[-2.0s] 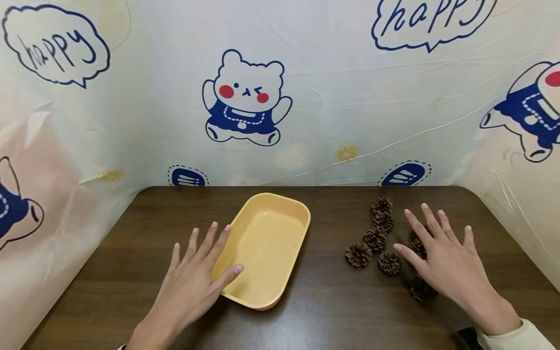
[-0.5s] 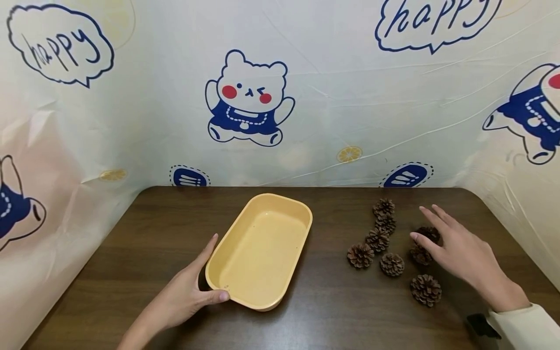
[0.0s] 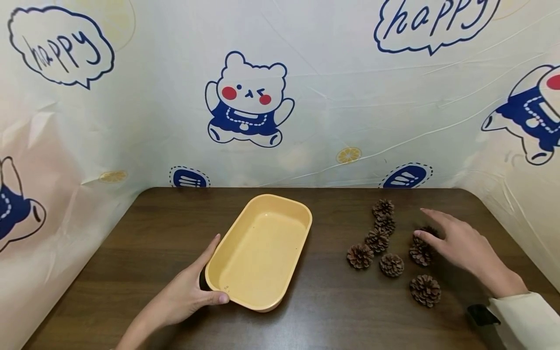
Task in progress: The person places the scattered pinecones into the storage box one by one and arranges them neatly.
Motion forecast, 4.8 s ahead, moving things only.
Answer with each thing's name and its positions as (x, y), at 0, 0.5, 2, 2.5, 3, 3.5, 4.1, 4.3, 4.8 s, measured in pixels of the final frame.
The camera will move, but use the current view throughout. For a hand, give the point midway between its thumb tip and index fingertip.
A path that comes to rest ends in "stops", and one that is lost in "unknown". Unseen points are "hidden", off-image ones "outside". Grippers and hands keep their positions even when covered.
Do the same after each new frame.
small brown pinecone: (427, 234) (427, 234) (425, 233) (425, 233) (425, 233) (426, 230) (421, 223) (416, 221) (400, 219)
right hand: (410, 220) (413, 222) (417, 230) (419, 230) (422, 230) (422, 227) (413, 221) (409, 220) (391, 217)

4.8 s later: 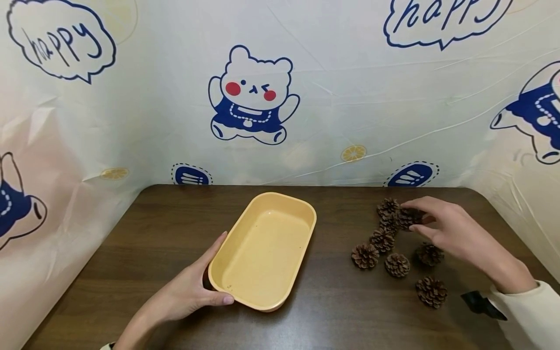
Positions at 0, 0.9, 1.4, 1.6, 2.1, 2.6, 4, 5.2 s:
small brown pinecone: (409, 219) (343, 220) (310, 219) (301, 217) (282, 215) (273, 214) (267, 216) (267, 216)
right hand: (398, 217) (333, 220) (301, 218) (291, 216) (272, 213) (261, 212) stops

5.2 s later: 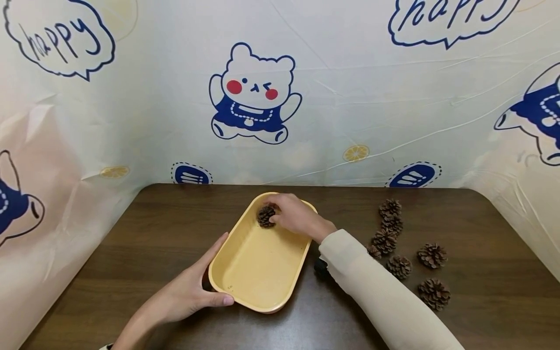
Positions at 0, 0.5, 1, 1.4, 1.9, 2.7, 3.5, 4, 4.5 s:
right hand: (257, 211) (264, 205) (283, 206) (310, 208) (348, 219) (397, 246) (417, 279) (423, 285) (426, 288)

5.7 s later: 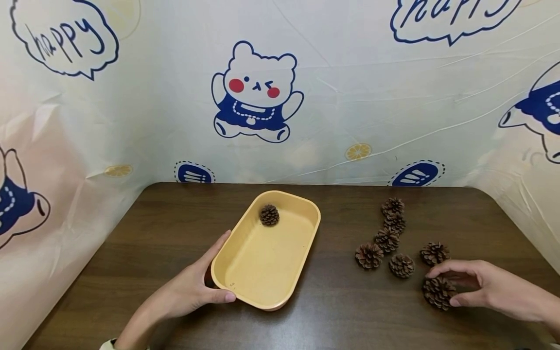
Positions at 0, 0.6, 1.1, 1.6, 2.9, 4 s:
large brown pinecone: (438, 292) (439, 288) (431, 283) (415, 276) (368, 257) (313, 242)
right hand: (432, 289) (431, 284) (423, 279) (406, 273) (355, 258) (301, 242)

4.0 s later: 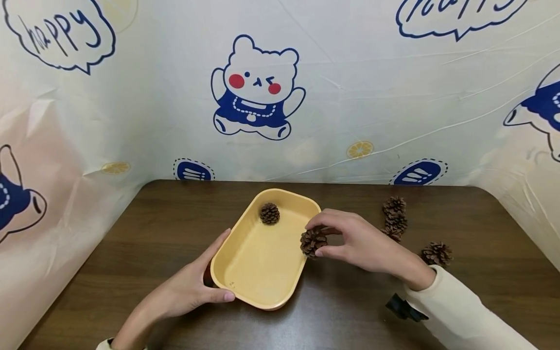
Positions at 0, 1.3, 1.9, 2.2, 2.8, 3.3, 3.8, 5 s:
large brown pinecone: (314, 242) (270, 233) (264, 230) (262, 229) stops
right hand: (302, 242) (257, 231) (250, 228) stops

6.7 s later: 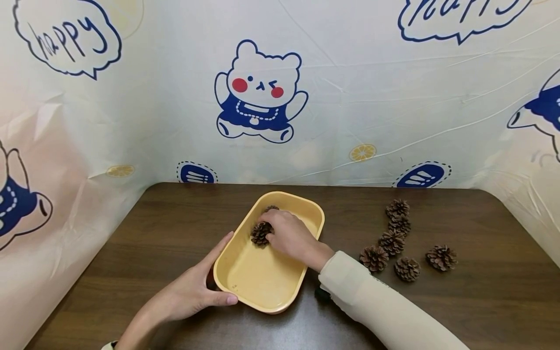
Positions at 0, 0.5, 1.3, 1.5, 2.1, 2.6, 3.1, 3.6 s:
right hand: (253, 229) (255, 228) (297, 225) (316, 224) (356, 226) (390, 232) (413, 236) (428, 238)

